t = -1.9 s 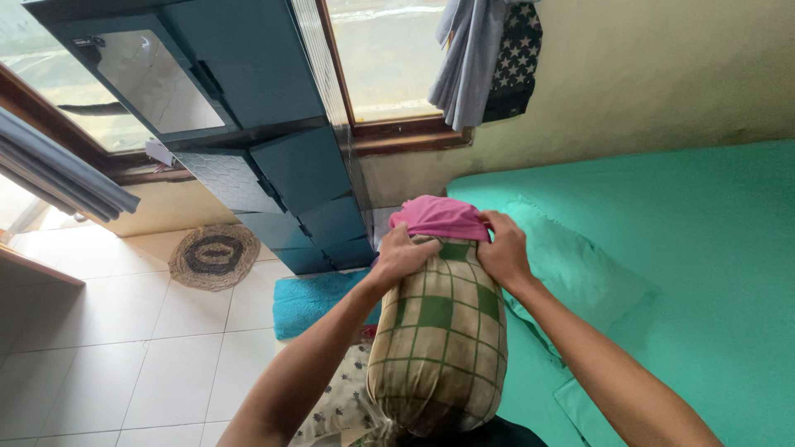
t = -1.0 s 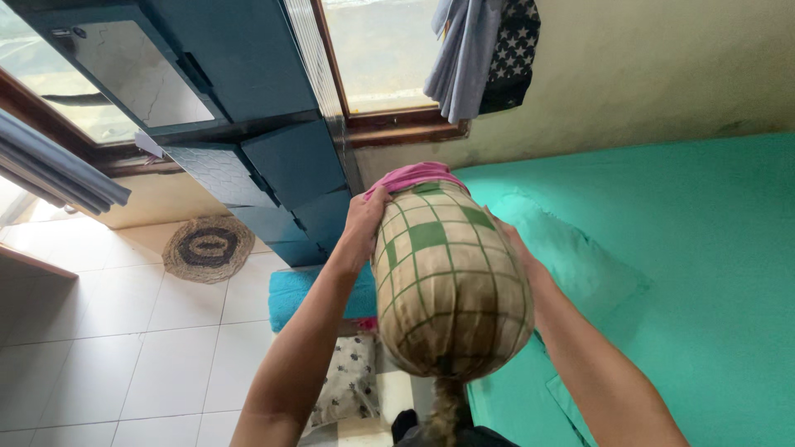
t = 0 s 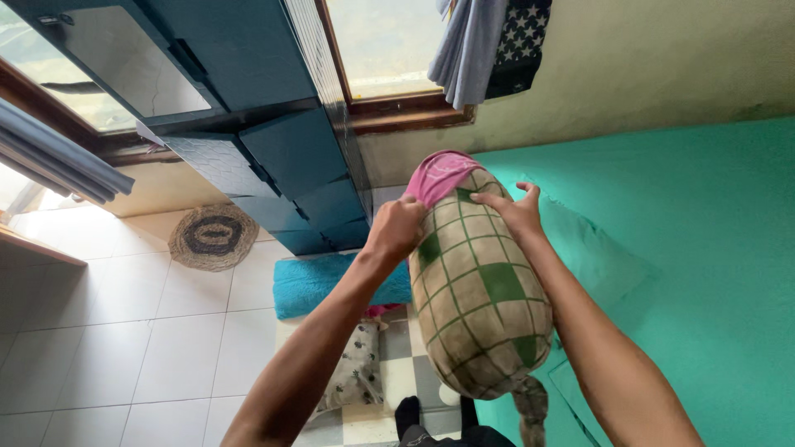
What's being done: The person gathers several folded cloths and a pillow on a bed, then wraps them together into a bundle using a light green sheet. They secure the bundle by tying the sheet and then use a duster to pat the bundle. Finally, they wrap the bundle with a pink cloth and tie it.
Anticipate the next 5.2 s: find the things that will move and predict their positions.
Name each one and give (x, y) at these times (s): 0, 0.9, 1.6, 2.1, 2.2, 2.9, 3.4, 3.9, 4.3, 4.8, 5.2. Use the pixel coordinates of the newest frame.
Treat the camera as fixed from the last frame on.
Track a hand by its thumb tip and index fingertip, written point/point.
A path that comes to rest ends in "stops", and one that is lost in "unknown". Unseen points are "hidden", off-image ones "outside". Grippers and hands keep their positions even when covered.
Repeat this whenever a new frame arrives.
green and beige checked bolster pillow: (478, 286) (450, 309) (443, 289) (454, 269) (444, 271) (470, 275) (440, 269) (466, 246) (438, 263) (465, 239) (440, 239)
pink printed bolster cover: (440, 176) (419, 186) (432, 186) (427, 180) (437, 182) (399, 216) (371, 230) (386, 307) (369, 241) (409, 299) (433, 319)
left hand: (416, 218)/(420, 214) (432, 215)/(440, 207) (411, 229)/(396, 218) (401, 211)/(404, 219) (394, 211)/(403, 223) (405, 224)/(404, 236) (394, 232)/(397, 224) (390, 223)/(384, 228) (398, 237)/(398, 250) (397, 228)/(406, 239) (397, 232)/(410, 245)
right hand: (476, 196)/(519, 184) (436, 206)/(452, 184) (478, 193)/(476, 190) (490, 201)/(485, 201) (493, 200)/(485, 201) (498, 211)/(502, 222) (471, 219)/(459, 225) (472, 218)/(459, 223) (478, 219)/(463, 222) stops

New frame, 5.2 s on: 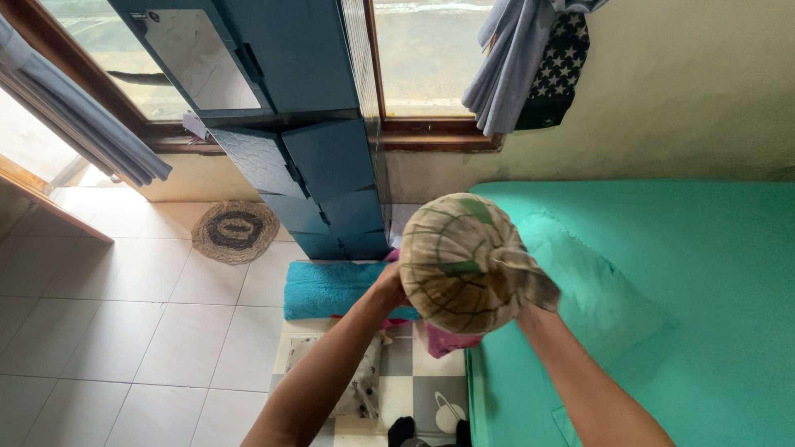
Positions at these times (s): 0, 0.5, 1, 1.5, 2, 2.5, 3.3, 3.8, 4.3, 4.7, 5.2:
green and beige checked bolster pillow: (463, 261) (487, 231) (500, 224) (460, 224) (461, 208) (478, 201) (436, 202) (451, 189) (484, 187) (462, 183) (439, 182)
pink printed bolster cover: (450, 339) (446, 322) (427, 304) (455, 313) (459, 308) (439, 302) (448, 322) (457, 319) (433, 329) (460, 295) (463, 305)
left hand: (421, 249)/(433, 263) (424, 237)/(440, 240) (451, 231)/(453, 233) (436, 233)/(434, 225) (420, 234)/(431, 237) (437, 233)/(433, 225) (416, 241)/(425, 240) (418, 228)/(427, 228) (445, 263)/(431, 214) (450, 256)/(423, 218) (438, 261)/(427, 231)
right hand: (503, 245)/(490, 245) (517, 214)/(501, 212) (525, 214)/(501, 207) (513, 229)/(506, 216) (519, 218)/(509, 210) (511, 232)/(502, 213) (487, 262)/(487, 218) (483, 237)/(491, 223) (508, 224)/(499, 221) (512, 214)/(499, 193) (473, 248)/(491, 204)

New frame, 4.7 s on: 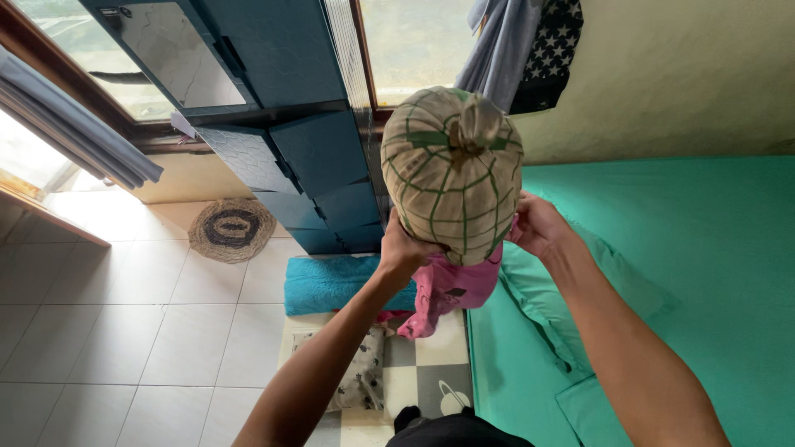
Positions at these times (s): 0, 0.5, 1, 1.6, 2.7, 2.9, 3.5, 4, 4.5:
green and beige checked bolster pillow: (452, 174) (429, 174) (448, 184) (439, 253) (450, 288) (450, 297) (440, 293) (432, 300) (460, 246)
pink printed bolster cover: (453, 286) (457, 296) (422, 298) (444, 333) (408, 232) (419, 234) (406, 219) (414, 237) (418, 295)
left hand: (442, 247)/(414, 210) (431, 253)/(419, 223) (392, 227)/(400, 238) (394, 242)/(405, 251) (409, 250)/(415, 257) (415, 266)/(416, 251) (424, 240)/(396, 239) (387, 252)/(386, 256) (407, 248)/(415, 248)
right hand: (503, 203)/(490, 182) (464, 239)/(481, 194) (497, 225)/(476, 212) (474, 251)/(465, 243) (471, 238)/(480, 249) (477, 244)/(490, 258) (474, 237)/(450, 236) (469, 248)/(451, 244) (505, 231)/(480, 223)

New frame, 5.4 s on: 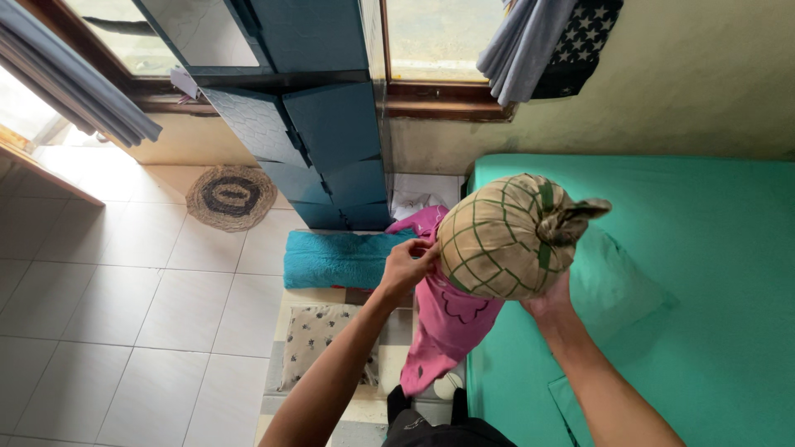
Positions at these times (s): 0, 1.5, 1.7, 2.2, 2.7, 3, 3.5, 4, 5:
green and beige checked bolster pillow: (503, 236) (461, 222) (456, 234) (453, 265) (426, 293) (402, 305) (390, 359) (403, 350) hidden
pink printed bolster cover: (450, 317) (418, 285) (410, 289) (379, 296) (400, 202) (419, 207) (446, 262) (446, 237) (430, 237)
left hand: (437, 245)/(431, 249) (409, 219)/(407, 230) (422, 211)/(429, 219) (420, 216)/(428, 221) (422, 246)/(424, 241) (405, 249)/(416, 237) (409, 315)/(411, 307) (376, 310)/(383, 308) (377, 206)/(391, 197)
right hand: (560, 231)/(525, 224) (486, 228)/(504, 195) (484, 243)/(491, 212) (513, 235)/(496, 227) (461, 259)/(453, 236) (450, 272)/(440, 256) (494, 241)/(476, 252) (453, 234)/(466, 215) (543, 253)/(535, 254)

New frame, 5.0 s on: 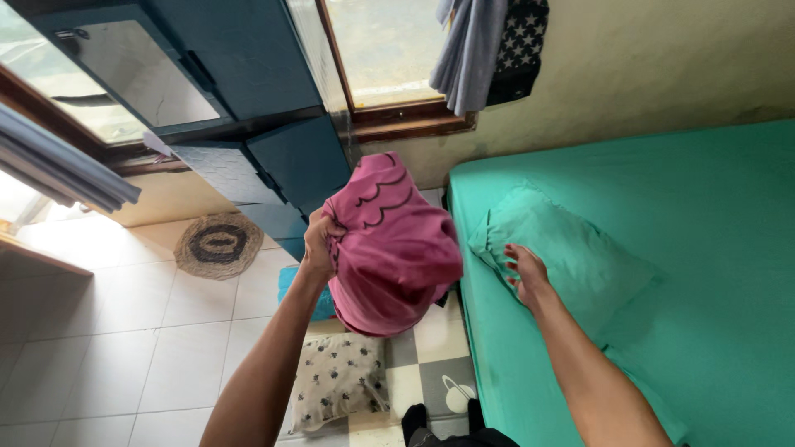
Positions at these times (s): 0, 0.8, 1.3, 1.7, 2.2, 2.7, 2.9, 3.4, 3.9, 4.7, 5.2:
green and beige checked bolster pillow: hidden hidden hidden hidden (286, 328) (314, 319) (313, 307) (307, 306) hidden hidden hidden
pink printed bolster cover: (389, 248) (363, 270) (388, 266) (416, 250) (412, 277) (427, 300) (415, 289) (401, 266) (418, 259) (421, 253) (427, 254)
left hand: (332, 226)/(345, 216) (304, 248)/(310, 245) (332, 242)/(332, 241) (342, 243)/(345, 242) (382, 248)/(376, 235) (419, 261)/(412, 239) (388, 245)/(392, 242) (367, 216)/(371, 218) (391, 214)/(390, 217) (371, 211)/(383, 219) (367, 218)/(381, 227)
right hand: (510, 247)/(504, 249) (466, 216)/(465, 216) (458, 267)/(446, 270) (500, 210)/(481, 206) (419, 222)/(421, 226) (439, 253)/(454, 246) (434, 254)/(440, 253) (456, 281)/(449, 265) (463, 269)/(448, 233) (429, 297)/(419, 289) (500, 180)/(490, 173)

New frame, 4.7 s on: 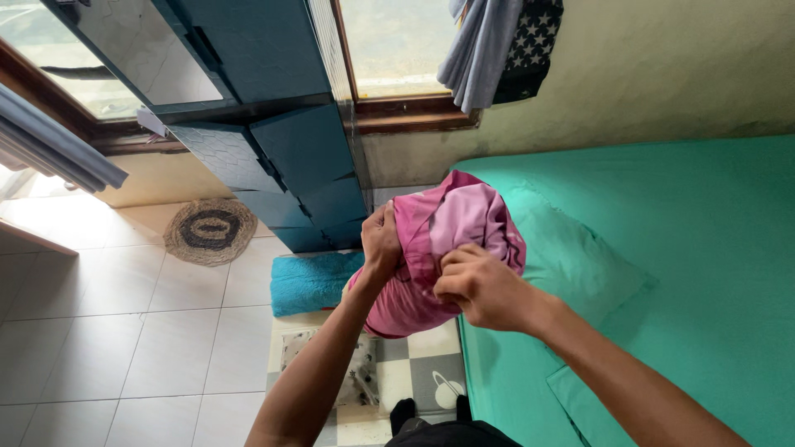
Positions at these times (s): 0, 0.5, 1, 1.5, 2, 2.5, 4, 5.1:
green and beige checked bolster pillow: hidden hidden hidden hidden hidden (485, 241) (532, 167) (553, 147)
pink printed bolster cover: (441, 248) (446, 250) (435, 259) (444, 248) (436, 262) (435, 263) (480, 208) (498, 209)
left hand: (389, 203)/(401, 212) (385, 210)/(397, 221) (385, 207)/(397, 221) (381, 207)/(399, 215) (388, 210)/(403, 215) (386, 212)/(404, 219) (412, 224)/(405, 223) (425, 236)/(421, 235)
right hand: (452, 292)/(441, 284) (526, 180)/(517, 172) (485, 258)/(471, 208) (510, 198)/(513, 169) (464, 253)/(451, 221) (472, 248)/(465, 225) (559, 149)/(545, 141) (591, 127)/(577, 120)

